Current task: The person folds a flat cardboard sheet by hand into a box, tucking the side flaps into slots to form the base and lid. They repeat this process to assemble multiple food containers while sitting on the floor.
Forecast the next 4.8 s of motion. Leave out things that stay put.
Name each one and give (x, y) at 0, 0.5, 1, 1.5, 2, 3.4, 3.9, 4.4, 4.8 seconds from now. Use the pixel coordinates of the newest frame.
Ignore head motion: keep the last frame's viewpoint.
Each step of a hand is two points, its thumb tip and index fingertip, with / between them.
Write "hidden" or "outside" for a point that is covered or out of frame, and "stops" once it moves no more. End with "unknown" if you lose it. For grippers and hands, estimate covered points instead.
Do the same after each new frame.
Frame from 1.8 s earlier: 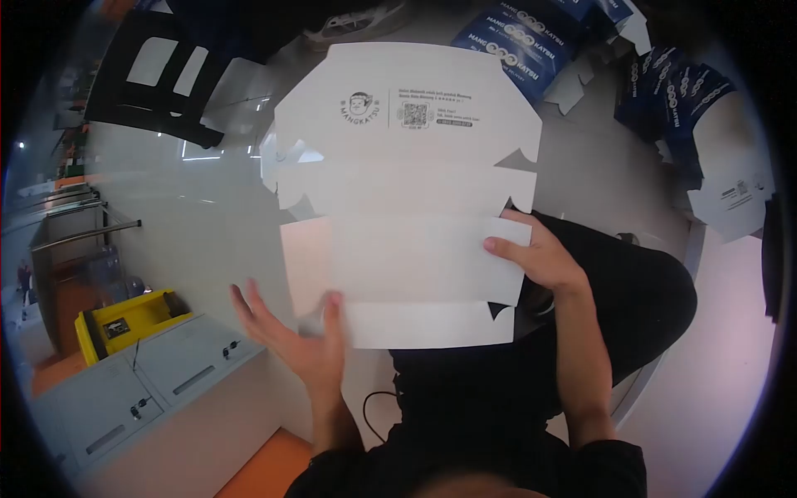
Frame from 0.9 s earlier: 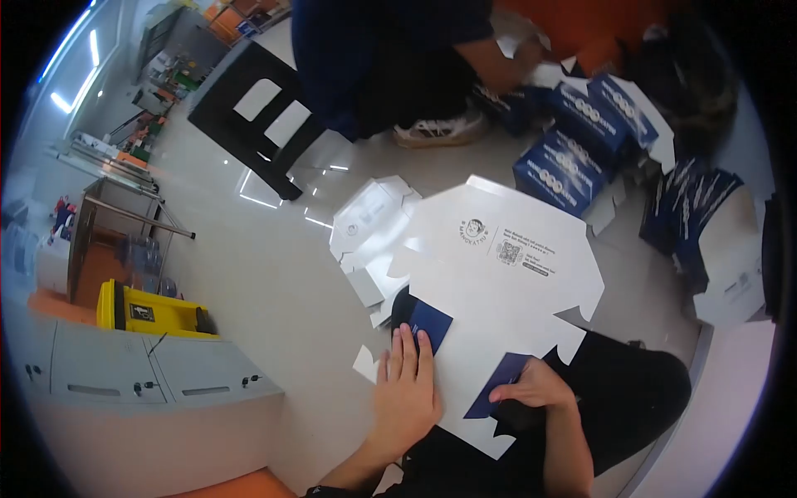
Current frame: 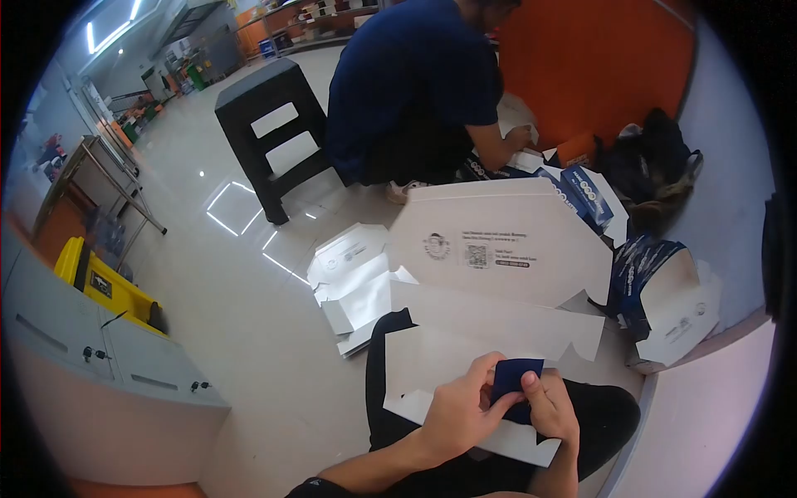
blue and orange cardboard food box with white inside: (496, 317) (437, 284) (459, 305) (441, 318) (406, 305) (450, 351) (439, 350) (453, 331) (459, 321)
left hand: (514, 396)/(497, 353) (478, 324)/(450, 303) (470, 340)/(485, 316) (503, 354)/(508, 323) (494, 330)/(477, 278) (521, 160)/(516, 134) (469, 314)/(481, 283) (453, 342)/(471, 288) (471, 363)/(470, 332)
right hand: (531, 367)/(512, 391) (511, 420)/(548, 352) (516, 394)/(515, 372) (516, 380)/(527, 366) (497, 382)/(498, 352) (476, 357)/(485, 343) (476, 361)/(486, 340) (480, 368)/(490, 335) (507, 365)/(525, 313)

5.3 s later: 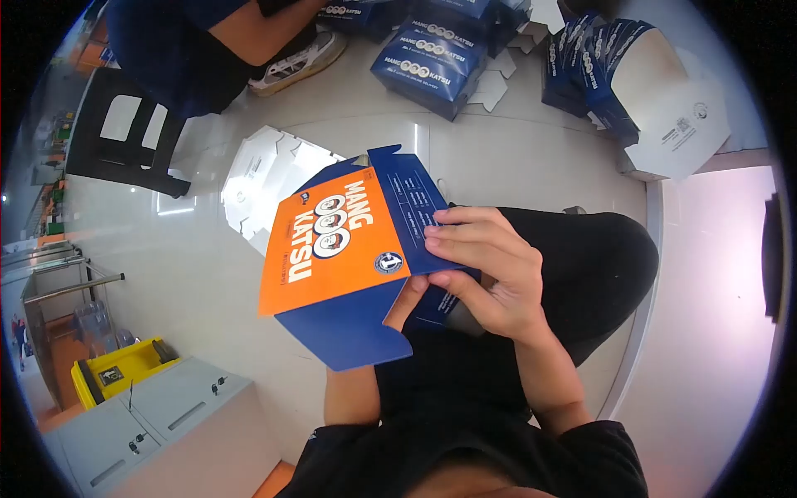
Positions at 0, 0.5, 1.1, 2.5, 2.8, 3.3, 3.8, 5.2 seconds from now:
blue and orange cardboard food box with white inside: (374, 249) (438, 225) (464, 217) (440, 194) (439, 190) (459, 184) (472, 193) (441, 196)
left hand: (419, 268)/(398, 224) (451, 304)/(442, 224) (444, 289)/(482, 272) (393, 265)/(413, 208) (384, 264)/(370, 234) (396, 245)/(401, 229) (412, 245)/(414, 218) (393, 249)/(380, 215)
right hand: (430, 282)/(432, 245) (476, 213)/(476, 193) (506, 200)/(499, 178) (428, 194)/(421, 175) (430, 187)/(429, 171) (440, 201)/(444, 180) (451, 208)/(460, 184) (427, 245)/(433, 225)

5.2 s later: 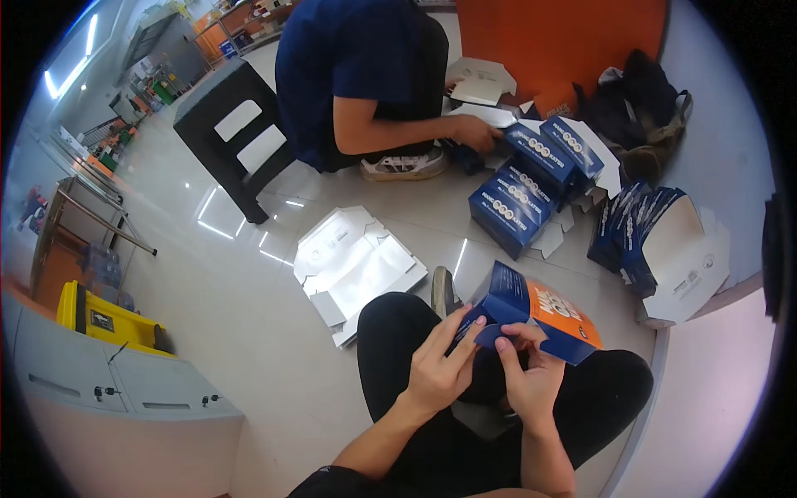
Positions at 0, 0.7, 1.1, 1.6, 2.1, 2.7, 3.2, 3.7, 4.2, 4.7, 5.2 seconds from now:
blue and orange cardboard food box with white inside: (521, 311) (528, 315) (531, 320) (515, 337) (499, 347) (512, 338) (519, 322) (684, 249) (676, 248) stops
blue and orange cardboard food box with white inside: (357, 270) (357, 270) (357, 270) (357, 270) (357, 270) (357, 270) (357, 270) (357, 270) (357, 270) (361, 254) (365, 262)
left hand: (473, 340)/(481, 313) (474, 334)/(479, 310) (496, 329)/(487, 292) (471, 330)/(474, 316) (425, 327)/(439, 306) (443, 332)/(449, 302) (441, 322)/(457, 295) (353, 283)/(361, 271) (364, 336)/(362, 321) (357, 295)/(355, 291) (356, 295)/(351, 287)
right hand: (502, 341)/(510, 328) (500, 336)/(501, 325) (503, 361)/(504, 353) (492, 374)/(490, 363) (508, 425)/(570, 323) (516, 420)/(576, 322) (526, 411)/(569, 317) (668, 250)/(675, 262) (640, 267)/(676, 277) (643, 288)/(670, 297) (640, 290)/(663, 295)

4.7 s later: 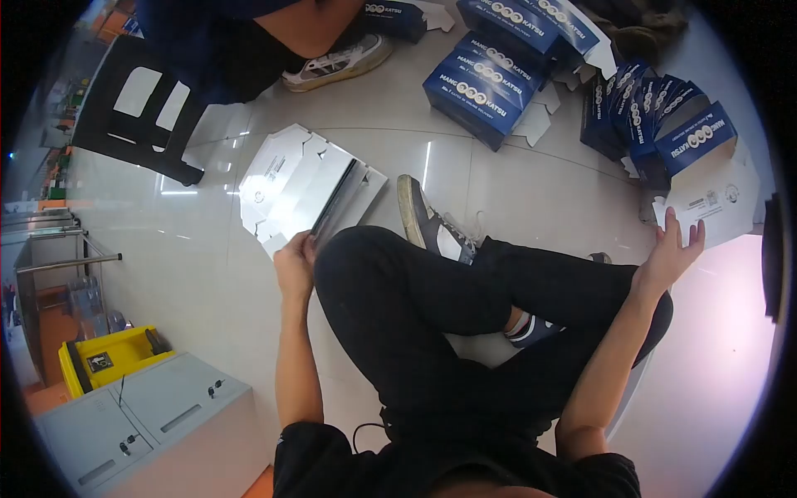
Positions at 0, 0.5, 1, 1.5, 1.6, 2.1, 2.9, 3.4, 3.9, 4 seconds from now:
blue and orange cardboard food box with white inside: (299, 189) (309, 194) (298, 189) (252, 191) (206, 195) (363, 245) (386, 235) (385, 233) (398, 236) (400, 237)
left hand: (310, 236)/(308, 231) (308, 238)/(301, 229) (318, 241)/(313, 233) (235, 223)/(234, 235) (207, 235)/(208, 244) (391, 365)/(385, 356) (400, 339)/(344, 306) (433, 342)/(352, 303) (422, 344)/(374, 306) (441, 336)/(398, 292)
right hand: (668, 203)/(695, 217) (665, 205)/(687, 213) (653, 203)/(674, 202) (572, 194)/(598, 167) (578, 194)/(603, 170) (468, 289)/(460, 258) (465, 301)/(437, 255) (445, 339)/(422, 308) (437, 298)/(476, 324) (442, 303)/(473, 327)

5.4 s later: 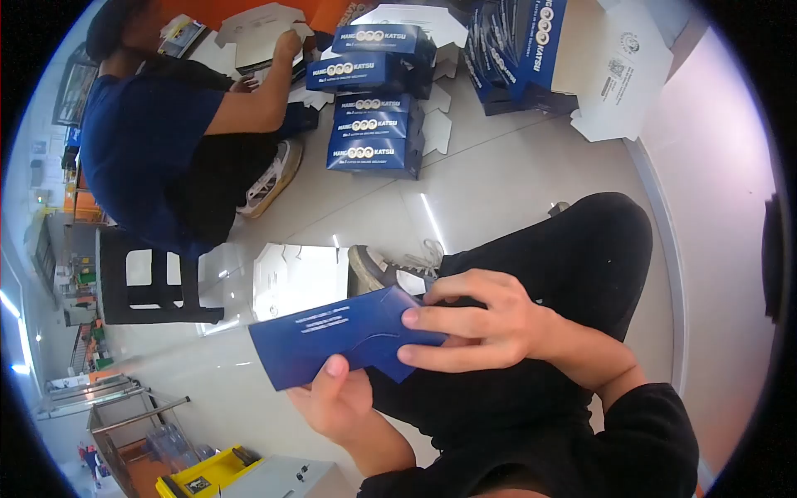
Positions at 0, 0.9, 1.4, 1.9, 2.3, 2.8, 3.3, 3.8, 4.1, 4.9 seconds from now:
blue and orange cardboard food box with white inside: (349, 336) (326, 299) (352, 284) (338, 358) (366, 336) (360, 333) (357, 330) (355, 319) (367, 311) (406, 257)
left hand: (314, 356)/(289, 311) (378, 340)/(353, 299) (410, 317)/(374, 287) (418, 308)/(403, 286) (430, 307)/(410, 284) (427, 307)/(398, 287) (401, 337)/(370, 285) (392, 343)/(373, 293) (438, 339)/(427, 312) (413, 299)/(372, 277)
right hand: (439, 341)/(410, 344) (438, 337)/(441, 280) (435, 312)/(458, 307) (445, 370)/(432, 374) (422, 319)/(415, 304) (423, 327)/(395, 306) (416, 331)/(388, 308) (414, 338)/(398, 315) (431, 337)/(406, 298) (493, 226)/(483, 202)

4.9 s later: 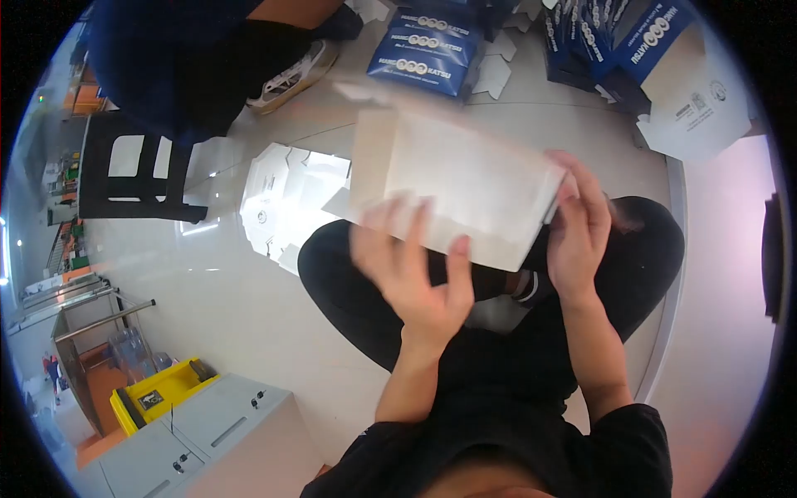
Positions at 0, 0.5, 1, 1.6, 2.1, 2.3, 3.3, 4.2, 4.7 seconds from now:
blue and orange cardboard food box with white inside: (455, 187) (475, 194) (476, 211) (477, 206) (497, 201) (500, 202) (478, 205) (496, 209) (495, 224)
left hand: (455, 238)/(421, 197) (424, 264)/(433, 204) (429, 285)/(440, 263) (429, 267)/(426, 251) (447, 268)/(441, 248) (460, 266)/(431, 237) (454, 243)/(432, 192) (429, 250)/(425, 206) (445, 257)/(418, 224)
right hand: (563, 187)/(558, 157) (489, 229)/(489, 214) (472, 208)/(463, 199) (473, 221)/(471, 202) (476, 241)/(473, 208) (484, 241)/(479, 208) (472, 253)/(462, 221) (491, 239)/(501, 236) (464, 260)/(480, 268)

